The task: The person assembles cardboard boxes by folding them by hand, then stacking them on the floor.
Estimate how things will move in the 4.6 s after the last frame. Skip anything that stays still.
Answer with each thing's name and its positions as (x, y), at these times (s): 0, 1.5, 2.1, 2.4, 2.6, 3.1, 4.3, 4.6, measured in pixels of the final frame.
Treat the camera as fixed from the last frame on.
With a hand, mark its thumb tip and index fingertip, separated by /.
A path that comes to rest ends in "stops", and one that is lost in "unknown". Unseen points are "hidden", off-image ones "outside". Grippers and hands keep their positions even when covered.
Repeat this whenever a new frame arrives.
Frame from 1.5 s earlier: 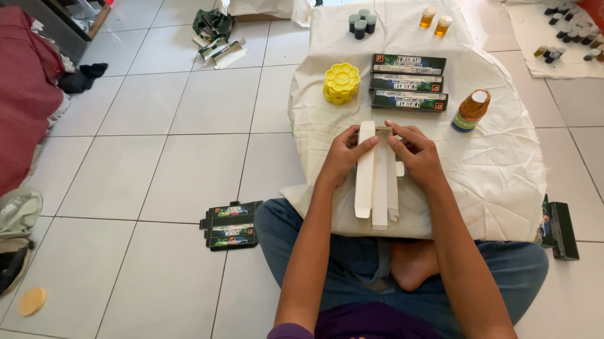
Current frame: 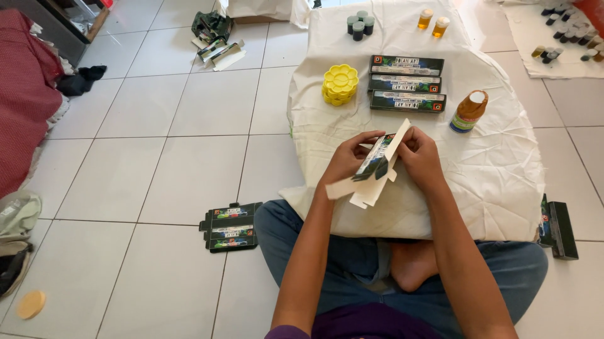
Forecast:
black printed carton with white interior: (375, 169) (366, 104) (377, 120) (378, 120) (379, 122) (367, 138) (386, 164) (387, 169)
left hand: (380, 161)/(382, 132) (380, 151)/(364, 124) (379, 162)/(381, 147) (377, 158)/(379, 143) (368, 142)/(362, 122) (360, 134)/(339, 110) (371, 153)/(372, 123) (370, 154)/(375, 129)
right hand: (392, 142)/(397, 147) (394, 134)/(403, 133) (391, 138)/(401, 117) (389, 140)/(397, 117) (390, 140)/(397, 119) (379, 153)/(381, 128) (394, 134)/(396, 124) (395, 138)/(396, 126)

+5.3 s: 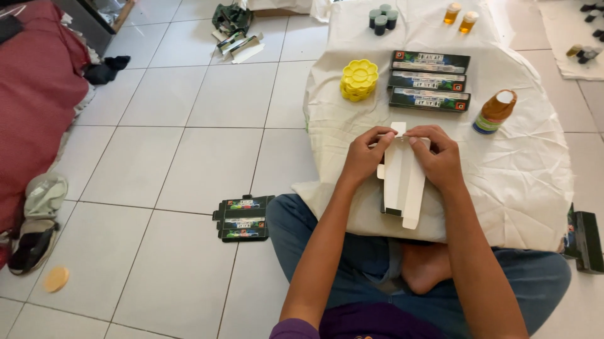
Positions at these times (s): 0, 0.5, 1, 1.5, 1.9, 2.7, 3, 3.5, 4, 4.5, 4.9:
left hand: (390, 133)/(392, 133) (395, 138)/(397, 135) (394, 139)/(396, 137) (393, 138)/(394, 137) (394, 137)/(394, 137) (400, 139)/(403, 134) (398, 139)/(399, 129) (393, 143)/(392, 118) (387, 137)/(391, 127) stops

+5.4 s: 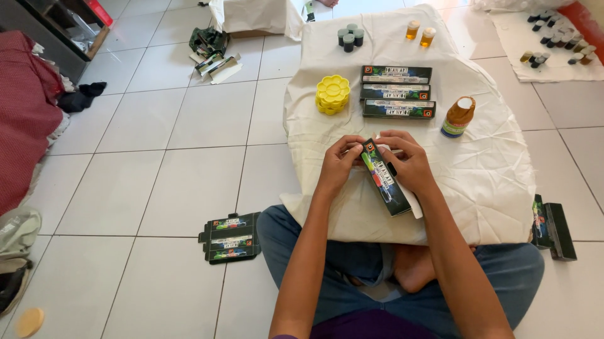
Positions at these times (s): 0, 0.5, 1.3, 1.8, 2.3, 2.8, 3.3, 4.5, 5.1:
black printed carton with white interior: (388, 178) (378, 186) (359, 185) (354, 187) (365, 188) (378, 187) (368, 141) (365, 159) (364, 132)
left hand: (360, 146)/(365, 140) (358, 149)/(362, 146) (358, 144)/(365, 145) (356, 142)/(365, 144) (362, 145)/(369, 148) (364, 146)/(371, 150) (373, 163)/(373, 150) (372, 163)/(371, 142) (346, 147)/(327, 127)
right hand: (380, 148)/(376, 139) (378, 148)/(378, 141) (375, 153)/(376, 148) (377, 158)/(375, 150) (374, 160)/(373, 148) (376, 156)/(379, 154) (379, 151)/(385, 158) (385, 150)/(384, 160) (402, 140)/(402, 146)

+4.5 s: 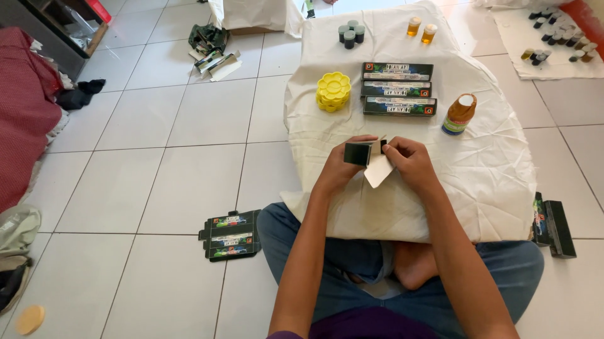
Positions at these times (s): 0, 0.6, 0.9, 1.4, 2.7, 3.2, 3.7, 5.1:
black printed carton with white interior: (366, 157) (365, 130) stops
left hand: (373, 161)/(372, 140) (347, 144)/(328, 124) (344, 141)/(327, 116) (324, 133)/(322, 127) (327, 133)/(323, 136) (336, 135)/(327, 124) (330, 132)/(327, 124) (331, 136)/(335, 128)
right hand: (386, 147)/(385, 157) (403, 138)/(403, 144) (402, 139)/(401, 145) (410, 131)/(399, 135) (394, 132)/(393, 124) (396, 133)/(395, 119) (395, 135)/(394, 124) (398, 134)/(397, 126)

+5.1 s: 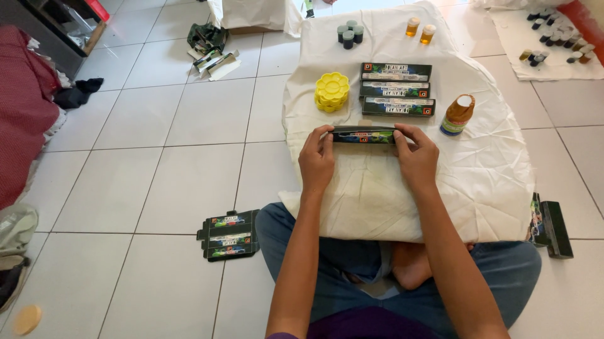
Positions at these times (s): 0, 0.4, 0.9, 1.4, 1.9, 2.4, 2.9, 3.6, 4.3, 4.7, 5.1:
black printed carton with white interior: (363, 135) (362, 136) (363, 138) (366, 140) (367, 135) (367, 129) (366, 129) (360, 131) (552, 174) (561, 208) (547, 219)
left hand: (329, 136)/(333, 128) (329, 136)/(332, 129) (329, 136)/(330, 129) (333, 135)/(332, 131) (332, 134)/(329, 128) (331, 142)/(326, 126) (333, 137)/(326, 128) (327, 134)/(320, 121) (324, 137)/(331, 136) (328, 139)/(334, 138) (331, 138)/(336, 138)
right hand: (396, 134)/(395, 126) (395, 135)/(394, 126) (395, 136)/(394, 126) (393, 138)/(392, 131) (394, 134)/(403, 125) (400, 130)/(404, 123) (401, 130)/(405, 130) (394, 140)/(394, 122) (576, 216)/(584, 205) (586, 241)/(576, 237) (591, 213)/(576, 219)

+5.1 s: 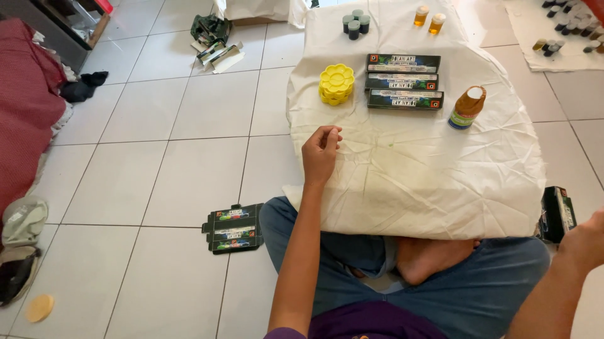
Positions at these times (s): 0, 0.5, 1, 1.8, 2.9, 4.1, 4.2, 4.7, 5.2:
flat unfolded carton blank: (234, 228) (234, 228) (234, 228) (233, 227) (232, 226) (216, 182) (241, 168) (338, 160) (337, 160)
left hand: (335, 132)/(341, 132) (357, 143)/(354, 143) (361, 153)/(359, 137) (264, 242)/(245, 225) (251, 240)/(246, 241) (168, 165)/(166, 165) (186, 154)/(185, 152) (291, 138)/(291, 136) (308, 148)/(290, 129)
right hand: outside/(588, 216) (389, 147)/(388, 133) (371, 153)/(376, 133) (373, 151)/(377, 132) (376, 154)/(381, 135) (376, 153)/(382, 135) (377, 152)/(381, 134) (377, 151)/(382, 134) (380, 148)/(382, 135)

